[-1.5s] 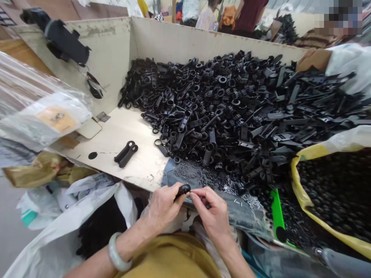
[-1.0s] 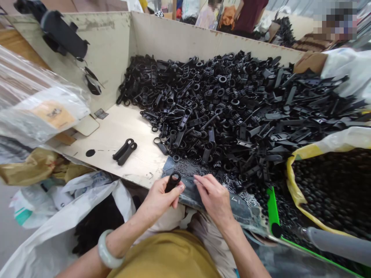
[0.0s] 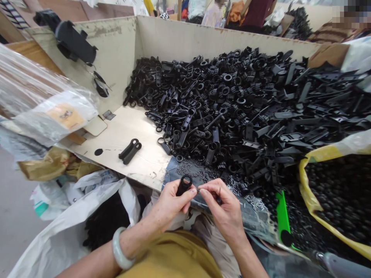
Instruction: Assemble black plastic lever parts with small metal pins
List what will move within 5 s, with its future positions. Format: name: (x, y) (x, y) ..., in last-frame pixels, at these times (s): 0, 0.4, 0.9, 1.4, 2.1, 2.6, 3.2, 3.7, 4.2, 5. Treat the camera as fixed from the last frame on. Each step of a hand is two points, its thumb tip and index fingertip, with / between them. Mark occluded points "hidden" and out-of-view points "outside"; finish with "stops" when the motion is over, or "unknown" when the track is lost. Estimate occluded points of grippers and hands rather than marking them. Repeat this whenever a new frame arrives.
black plastic ring-ended lever clip: (184, 186) (184, 187) (187, 187) (190, 194) (192, 194) (191, 195) (188, 192) (188, 193) (188, 190) (187, 188)
left hand: (201, 187)/(194, 193) (200, 189)/(194, 194) (203, 193)/(196, 197) (203, 197)/(197, 198) (195, 207)/(196, 205) (194, 204)/(194, 206) (192, 196)/(193, 200) (192, 196)/(194, 199) (193, 192)/(192, 197) (191, 189)/(191, 195)
right hand: (202, 188)/(199, 191) (202, 191)/(199, 194) (204, 196)/(201, 196) (207, 198)/(203, 195) (198, 198)/(195, 204) (198, 202)/(193, 206) (203, 209)/(193, 194) (201, 204)/(190, 199) (200, 201)/(189, 196) (201, 201)/(189, 195)

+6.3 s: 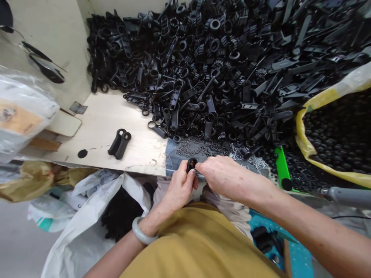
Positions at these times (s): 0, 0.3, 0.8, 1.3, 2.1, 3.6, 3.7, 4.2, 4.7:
black plastic ring-ended lever clip: (191, 166) (191, 167) (189, 162) (184, 160) (176, 156) (196, 157) (197, 157) (201, 163) (200, 160)
left hand: (196, 168)/(195, 173) (196, 169)/(195, 172) (195, 169)/(194, 173) (195, 177)/(197, 178) (192, 161)/(185, 161) (206, 152)/(197, 146) (208, 153)/(199, 146) (209, 156)/(204, 147) (211, 154)/(205, 148)

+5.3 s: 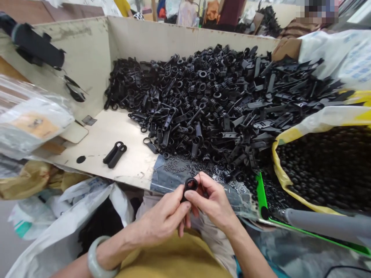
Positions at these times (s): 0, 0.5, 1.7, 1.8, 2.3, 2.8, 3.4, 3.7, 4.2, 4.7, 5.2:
black plastic ring-ended lever clip: (189, 191) (185, 189) (158, 173) (155, 170) (121, 158) stops
black plastic ring-ended lever clip: hidden hidden hidden hidden hidden hidden (175, 172) (175, 166) (179, 148) (182, 192) (180, 190)
thin metal pin tool: (201, 184) (198, 172) (183, 157) (183, 160) hidden hidden hidden hidden hidden hidden hidden
left hand: (192, 200)/(195, 194) (186, 191)/(188, 205) (154, 181)/(154, 178) (148, 177)/(148, 175) (133, 163)/(129, 155) (169, 139)/(161, 138) (184, 164)/(182, 171) (182, 158)/(186, 168) (186, 143)/(189, 146) (187, 176)/(188, 178) (185, 189)/(181, 187)
right hand: (185, 188)/(191, 192) (184, 176)/(189, 183) (175, 157)/(172, 158) (174, 161)/(173, 162) (183, 150)/(182, 151) (180, 161)/(182, 160) (194, 176)/(196, 176) (195, 175)/(198, 176) (200, 169)/(203, 161) (193, 181)/(193, 172) (186, 192)/(184, 183)

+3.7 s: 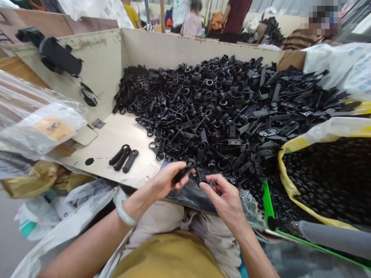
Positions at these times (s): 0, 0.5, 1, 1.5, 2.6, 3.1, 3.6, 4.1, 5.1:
black plastic ring-ended lever clip: (182, 172) (187, 153) (190, 198) (187, 196) (183, 207) (186, 205) (179, 197) (176, 198) (187, 183)
thin metal pin tool: hidden hidden hidden hidden hidden (206, 199) (198, 186) (191, 187) hidden
left hand: (190, 164)/(193, 174) (193, 149)/(196, 152) (196, 183)/(196, 184) (193, 196)/(188, 193) (188, 216)/(193, 210) (191, 207)/(198, 203) (183, 207)/(183, 195) (185, 200)/(183, 197) (183, 185)/(182, 189)
right hand: (202, 182)/(204, 183) (207, 176)/(210, 167) (201, 188)/(200, 178) (193, 198)/(192, 189) (191, 209)/(185, 202) (193, 200)/(186, 193) (185, 190)/(181, 185) (183, 192)/(178, 183) (204, 188)/(199, 189)

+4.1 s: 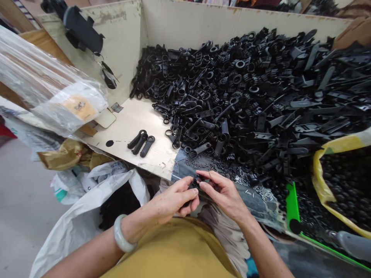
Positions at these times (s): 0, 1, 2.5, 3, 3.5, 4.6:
black plastic ring-ended lever clip: (194, 186) (202, 173) (196, 176) (197, 177) (202, 181) (201, 177)
left hand: (204, 189)/(200, 186) (198, 175)/(197, 178) (213, 180)/(206, 184) (214, 181)/(207, 185) (214, 194)/(211, 186) (203, 189)/(206, 180)
right hand: (201, 181)/(195, 171) (221, 179)/(216, 180) (212, 182)/(211, 183) (213, 187)/(210, 182) (215, 185)/(213, 183) (204, 184)/(201, 179)

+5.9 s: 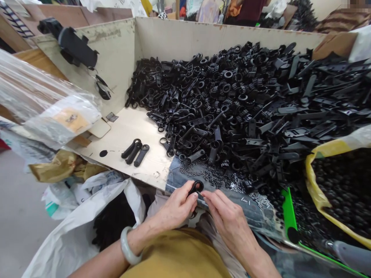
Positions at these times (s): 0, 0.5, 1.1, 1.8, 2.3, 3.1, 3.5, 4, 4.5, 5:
black plastic ring-ended lever clip: (195, 188) (196, 189) (194, 189) (173, 175) (183, 185) (192, 176) (198, 180) (198, 177) (204, 194) (200, 194)
left hand: (199, 193)/(200, 194) (199, 194)/(200, 196) (196, 194)/(197, 195) (181, 179)/(179, 178) (194, 178)/(194, 175) (201, 177)/(196, 164) (204, 178)/(204, 173) (208, 179)/(206, 176) (208, 204)/(211, 205) (200, 198)/(203, 203)
right hand: (209, 199)/(199, 195) (209, 198)/(199, 196) (212, 203)/(199, 196) (242, 189)/(232, 185) (252, 157)/(249, 154) (210, 196)/(204, 185) (205, 199)/(202, 188) (203, 198)/(199, 187) (203, 191)/(205, 192) (199, 193)/(200, 193)

